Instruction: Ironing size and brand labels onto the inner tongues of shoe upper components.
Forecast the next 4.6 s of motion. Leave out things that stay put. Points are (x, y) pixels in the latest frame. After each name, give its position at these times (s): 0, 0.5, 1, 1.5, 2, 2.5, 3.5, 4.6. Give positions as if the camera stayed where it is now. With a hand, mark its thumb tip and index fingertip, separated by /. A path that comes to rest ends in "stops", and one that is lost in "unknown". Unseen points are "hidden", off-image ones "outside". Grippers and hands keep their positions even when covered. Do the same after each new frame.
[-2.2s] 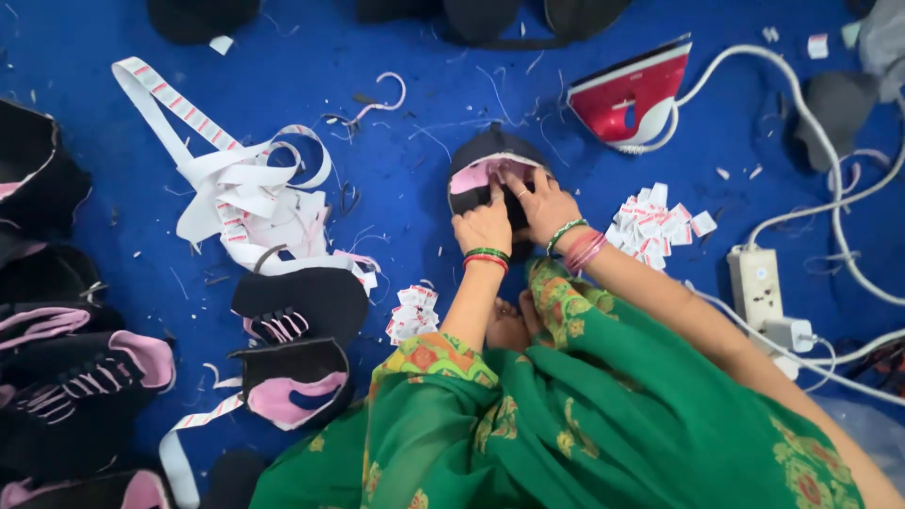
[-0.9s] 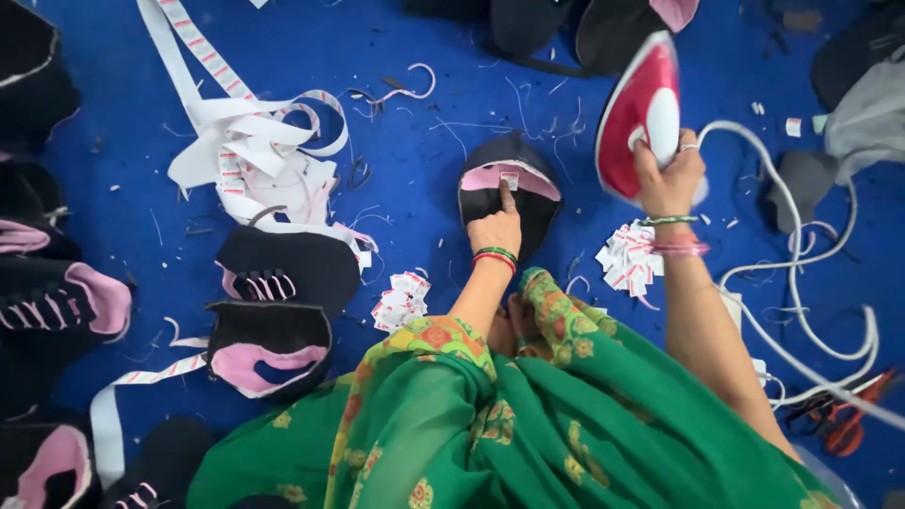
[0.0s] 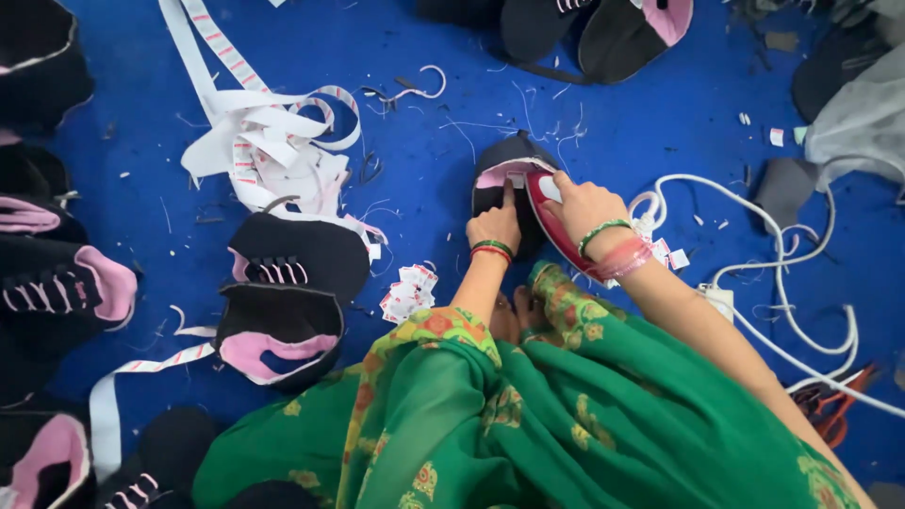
red and white electric iron: (568, 222) (556, 210) (549, 211) (584, 233) (554, 213) (576, 232) (558, 216) (661, 94)
left hand: (507, 215)/(506, 175) (496, 221)/(499, 187) (504, 217)/(484, 176) (494, 217)/(483, 172) (495, 211)/(489, 166) (494, 215)/(485, 171) (494, 213)/(505, 175) (417, 215)/(406, 155)
right hand: (545, 202)/(559, 176) (542, 196)/(554, 168) (531, 202)/(538, 174) (559, 208)/(572, 179) (537, 202)/(541, 176) (556, 206)/(572, 185) (540, 203)/(552, 177) (661, 121)/(684, 106)

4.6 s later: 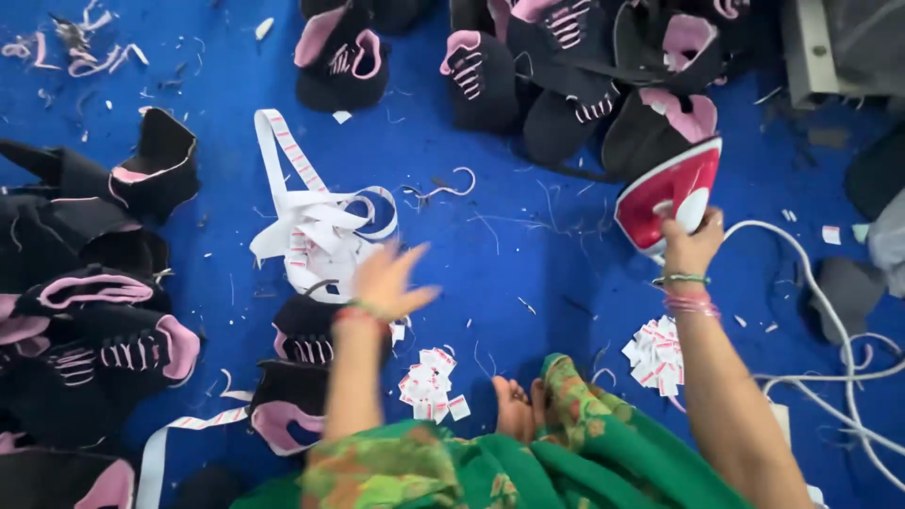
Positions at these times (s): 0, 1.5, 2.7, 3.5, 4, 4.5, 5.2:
red and white electric iron: (667, 195) (658, 232) (658, 232) (658, 232) (658, 232) (658, 232) (613, 313)
black shoe upper with pink lining: (314, 332) (525, 283) (541, 274) (543, 264) (544, 260) (539, 262) (534, 261)
small white printed label: hidden (406, 331) (528, 305) (540, 262) (537, 258) stops
left hand: (433, 300)/(426, 248) (403, 339)/(409, 321) (527, 298)/(524, 296) (527, 279)/(526, 263) (534, 290)/(534, 261) (538, 301)/(529, 258) (538, 297)/(528, 255)
right hand: (664, 219)/(686, 206) (534, 310)/(541, 269) (545, 337)/(543, 283) (550, 328)/(545, 268) (553, 321)/(544, 257) (612, 281)/(639, 267) (588, 294)/(604, 263)

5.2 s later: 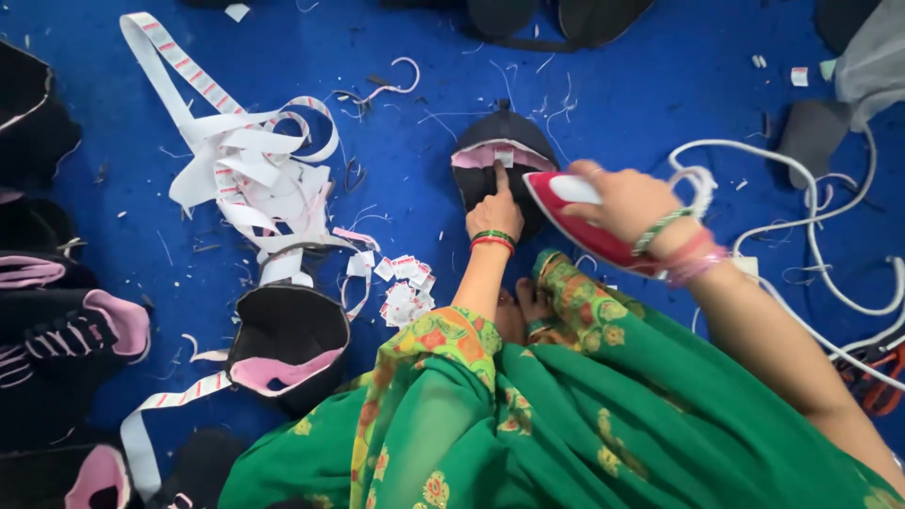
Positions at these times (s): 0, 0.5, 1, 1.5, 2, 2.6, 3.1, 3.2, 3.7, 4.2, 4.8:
red and white electric iron: (594, 219) (562, 188) (549, 189) (566, 198) (545, 186) (546, 190) (565, 204) (567, 205) (551, 196) (568, 207) (627, 234)
black shoe upper with pink lining: (503, 170) (510, 167) (506, 169) (504, 175) (511, 176) (513, 177) (508, 177) (508, 176) (520, 176) (513, 183) (510, 188)
left hand: (509, 206)/(494, 158) (509, 206)/(496, 158) (507, 207)/(496, 161) (491, 218)/(486, 188) (500, 199)/(476, 153) (501, 201)/(479, 156) (498, 202)/(495, 159) (498, 202)/(496, 164) (499, 202)/(491, 162) (491, 211)/(493, 164) (484, 174)/(484, 169)
right hand: (568, 203)/(585, 163) (530, 181)/(540, 154) (529, 169)/(537, 140) (537, 184)/(550, 152) (524, 175)/(531, 144) (523, 182)/(534, 153) (537, 187)/(553, 160) (538, 190)/(556, 162) (528, 192)/(540, 161) (535, 199)/(552, 178) (588, 206)/(596, 180)

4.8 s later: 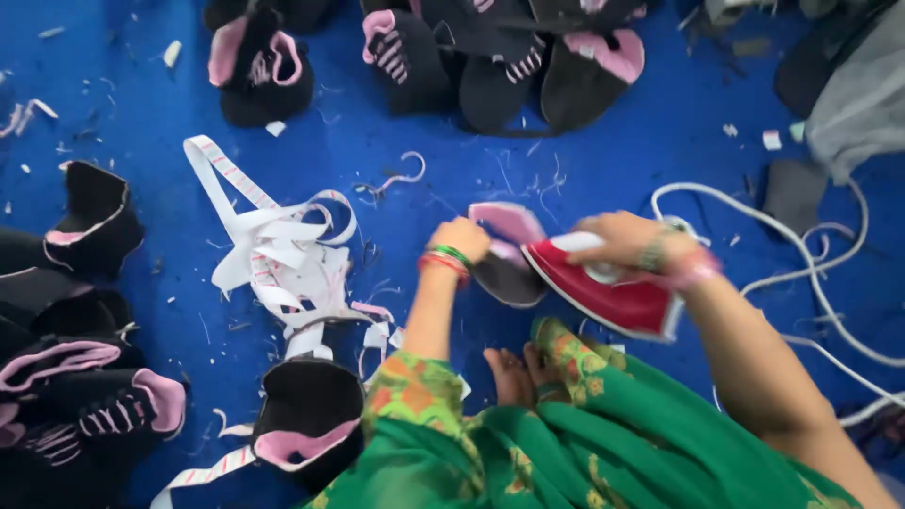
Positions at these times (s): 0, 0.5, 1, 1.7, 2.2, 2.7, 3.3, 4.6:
red and white electric iron: (605, 283) (586, 150) (611, 189) (609, 171) stops
black shoe upper with pink lining: (308, 416) (308, 416) (310, 406) (498, 241) (504, 243) (518, 248) (519, 244) (517, 227)
small white printed label: hidden hidden hidden hidden hidden hidden (580, 277) (511, 225)
left hand: (481, 241)/(482, 237) (316, 238)/(305, 241) (314, 372)/(290, 348) (497, 297)/(483, 291) (488, 298)/(470, 282) (488, 298)/(481, 279) (535, 285)/(533, 272) (504, 246)/(504, 219)
right hand: (572, 261)/(579, 239) (602, 171)/(615, 150) (617, 212)/(629, 186) (545, 278)/(549, 258) (536, 293)/(539, 267) (645, 254)/(649, 249) (595, 275)/(594, 273) (526, 265)/(517, 223)

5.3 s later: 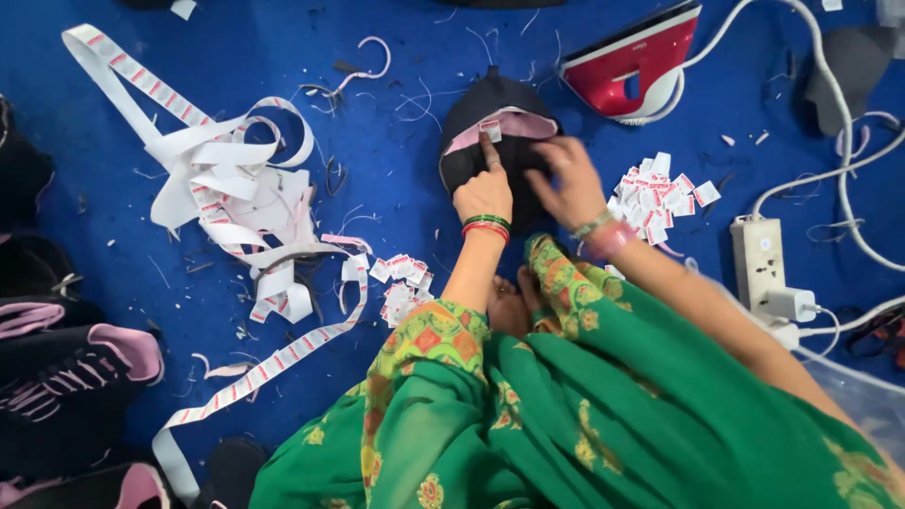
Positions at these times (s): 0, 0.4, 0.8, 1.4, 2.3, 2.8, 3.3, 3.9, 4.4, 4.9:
red and white electric iron: (632, 66) (628, 66) (579, 198) (553, 180) (532, 174) (520, 178) (529, 189) (539, 181) (537, 175) (531, 176)
black shoe upper with pink lining: (498, 148) (499, 152) (499, 149) (495, 152) (478, 160) (491, 165) (503, 167) (490, 163) stops
left hand: (493, 178)/(479, 132) (495, 178)/(478, 133) (495, 175)/(480, 130) (489, 174)/(480, 131) (471, 185)/(450, 156) (475, 188)/(454, 146) (481, 189)/(459, 145) (470, 187)/(450, 148) (470, 187)/(454, 147) (463, 187)/(456, 141)
right hand: (533, 176)/(540, 145) (622, 97)/(658, 75) (565, 183)/(577, 132) (526, 162)/(536, 127) (508, 149)/(522, 120) (501, 153)/(509, 117) (507, 157)/(517, 128) stops

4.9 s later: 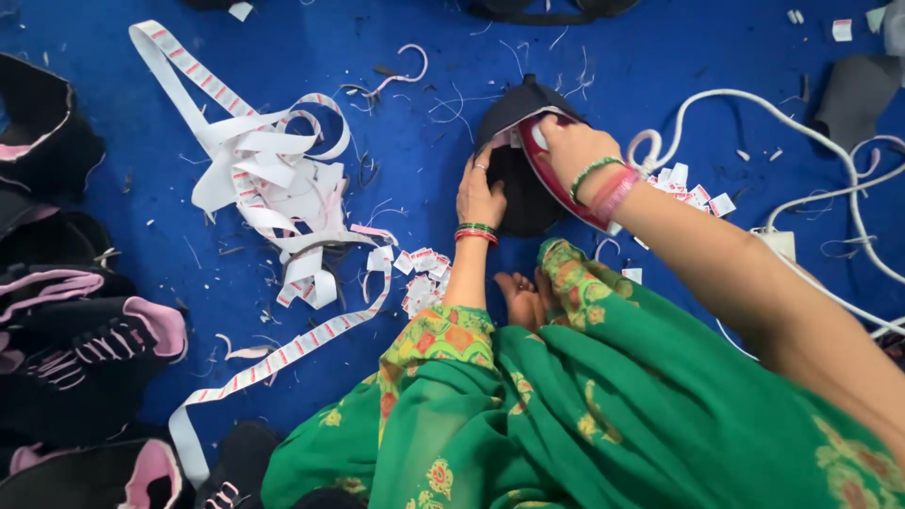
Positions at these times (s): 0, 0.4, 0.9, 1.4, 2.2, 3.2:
red and white electric iron: (566, 170) (564, 164) (615, 170) (640, 94) (668, 104) (668, 104)
black shoe upper with pink lining: (526, 158) (528, 148) outside hidden hidden hidden
black shoe upper with pink lining: (106, 476) (106, 476) (106, 476) (106, 476) (164, 246) (496, 239)
left hand: (495, 183)/(492, 137) (505, 165)/(511, 131) outside (171, 360)/(136, 372) (288, 323)/(275, 301) (279, 456)/(246, 446)
right hand: (541, 149)/(551, 121) (549, 142)/(555, 112) (602, 150)/(629, 120) (670, 102)/(665, 89) (606, 187)/(606, 177) (547, 242)/(530, 196)

